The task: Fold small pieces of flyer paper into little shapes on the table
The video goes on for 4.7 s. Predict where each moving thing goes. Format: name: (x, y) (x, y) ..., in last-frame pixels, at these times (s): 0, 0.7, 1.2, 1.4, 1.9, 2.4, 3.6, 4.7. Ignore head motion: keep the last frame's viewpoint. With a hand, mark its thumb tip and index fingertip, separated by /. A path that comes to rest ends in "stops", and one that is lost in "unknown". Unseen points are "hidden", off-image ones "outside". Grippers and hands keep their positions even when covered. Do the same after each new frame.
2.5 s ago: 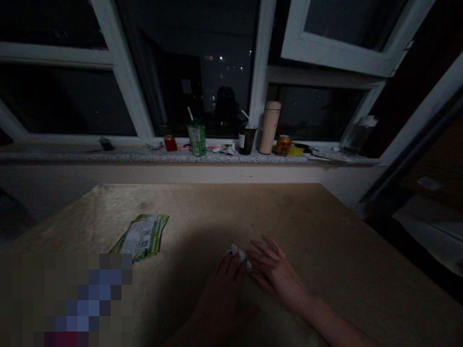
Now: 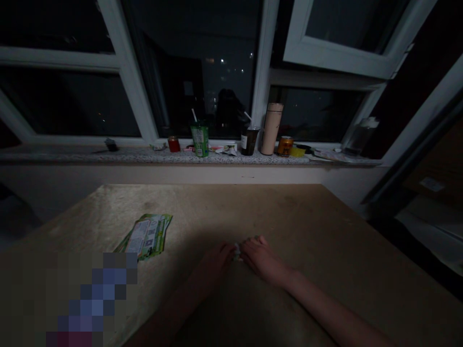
left hand: (232, 255)/(237, 254) (256, 308)/(246, 262) (247, 306)/(243, 260) (246, 308)/(243, 259) (250, 310)/(243, 260) (249, 308)/(245, 261) (249, 302)/(241, 263) (246, 292)/(243, 259)
right hand: (240, 256)/(241, 257) (240, 255)/(238, 253) (241, 254)/(239, 253) (241, 252)/(239, 251) (249, 281)/(240, 263) (247, 274)/(238, 260) stops

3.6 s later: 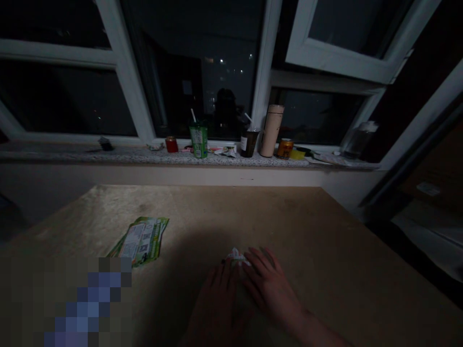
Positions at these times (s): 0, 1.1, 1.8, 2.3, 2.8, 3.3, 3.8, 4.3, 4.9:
small folded piece of flyer paper: (237, 257) (239, 258) (240, 259) (242, 261) (246, 267) (246, 268) (237, 267) (234, 266) (231, 269)
left hand: (251, 312)/(242, 269) (248, 300)/(245, 266) (230, 262)/(235, 250) (230, 266)/(238, 255) (230, 273)/(243, 272) (233, 281)/(245, 274) (231, 281)/(245, 274) (229, 284)/(247, 273) (249, 315)/(254, 275)
right hand: (248, 280)/(242, 267) (250, 278)/(240, 269) (253, 276)/(242, 271) (256, 267)/(250, 259) (257, 269)/(255, 264) (257, 271)/(255, 266) (254, 274)/(253, 267) (249, 271)/(250, 270) (245, 264)/(247, 263)

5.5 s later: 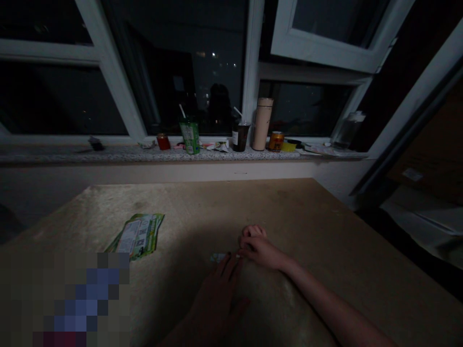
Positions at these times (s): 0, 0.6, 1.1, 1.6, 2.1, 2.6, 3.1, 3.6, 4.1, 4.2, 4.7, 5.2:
small folded piece of flyer paper: (223, 257) (222, 258) (223, 257) (223, 258) (222, 257) (235, 256) (236, 265) (236, 263) (236, 251) (234, 250) (233, 246) (231, 251)
left hand: (243, 298)/(244, 262) (247, 303)/(243, 262) (247, 302)/(242, 262) (249, 303)/(244, 261) (249, 303)/(243, 262) (248, 298)/(244, 261) (240, 278)/(238, 254) (231, 268)/(238, 252) (228, 265)/(232, 263) (229, 264)/(232, 263) (228, 264)/(232, 265) (223, 261)/(229, 257)
right hand: (238, 253)/(244, 252) (242, 258)/(243, 248) (242, 257)/(243, 249) (241, 258)/(243, 249) (242, 258)/(243, 249) (243, 250)/(241, 245) (243, 245)/(236, 247) (236, 258)/(239, 245) (240, 247)/(239, 247) (239, 256)/(237, 256) (230, 267)/(230, 264) (230, 261)/(229, 262)

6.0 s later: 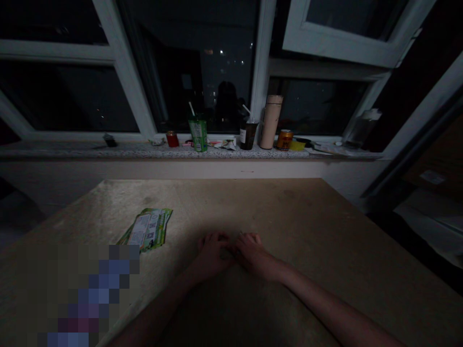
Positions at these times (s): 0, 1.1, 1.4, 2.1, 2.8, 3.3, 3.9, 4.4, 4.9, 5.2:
left hand: (233, 259)/(236, 252) (233, 259)/(234, 254) (233, 259)/(235, 254) (234, 259)/(235, 254) (235, 256)/(235, 253) (234, 256)/(234, 239) (231, 253)/(239, 238) (232, 251)/(238, 232) stops
right hand: (236, 254)/(230, 251) (245, 268)/(233, 263) (245, 269)/(233, 265) (248, 256)/(236, 252) (243, 258)/(238, 237) (243, 253)/(239, 234) (241, 247)/(248, 252) (240, 244)/(244, 249) (237, 243)/(244, 251) (236, 245)/(242, 250)

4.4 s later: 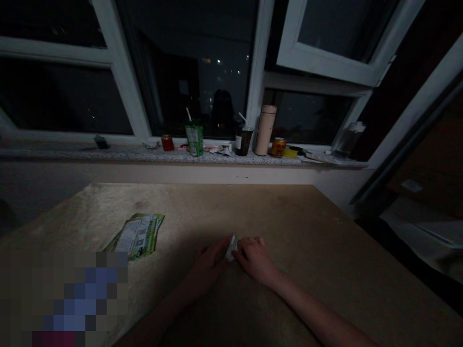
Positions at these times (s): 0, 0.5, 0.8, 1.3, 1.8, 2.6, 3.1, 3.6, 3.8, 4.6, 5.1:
small folded piece of flyer paper: (231, 249) (234, 245) (231, 246) (233, 247) (233, 252) (227, 257) (226, 257) (228, 257) (230, 262) (235, 258) (234, 258)
left hand: (226, 258)/(232, 239) (233, 260)/(235, 238) (234, 265)/(234, 237) (235, 269)/(233, 243) (233, 265)/(231, 243) (222, 253)/(228, 247) (221, 250)/(228, 249) (233, 271)/(230, 252) (234, 272)/(233, 260) (234, 261)/(234, 270) (236, 269)/(234, 271)
right hand: (234, 251)/(238, 256) (231, 250)/(238, 259) (230, 252)/(236, 258) (226, 258)/(235, 258) (230, 260)/(235, 246) (231, 257)/(226, 250) (235, 259)/(228, 254) (231, 253)/(231, 249) (228, 253)/(230, 256) (233, 262)/(237, 266) (232, 256)/(233, 259)

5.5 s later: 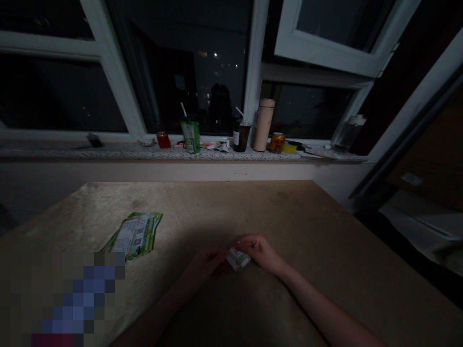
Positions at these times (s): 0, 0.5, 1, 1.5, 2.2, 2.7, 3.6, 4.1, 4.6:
small folded piece of flyer paper: (238, 258) (232, 251) stops
left hand: (232, 254)/(235, 264) (227, 249)/(231, 257) (227, 249)/(231, 258) (226, 260)/(229, 243) (234, 299)/(235, 257) stops
right hand: (235, 246)/(235, 257) (235, 246)/(234, 258) (237, 245)/(236, 261) (236, 249)/(232, 248) (235, 257)/(223, 246) (231, 267)/(226, 240) (233, 269)/(229, 242) (240, 272)/(233, 245) (237, 264)/(231, 248)

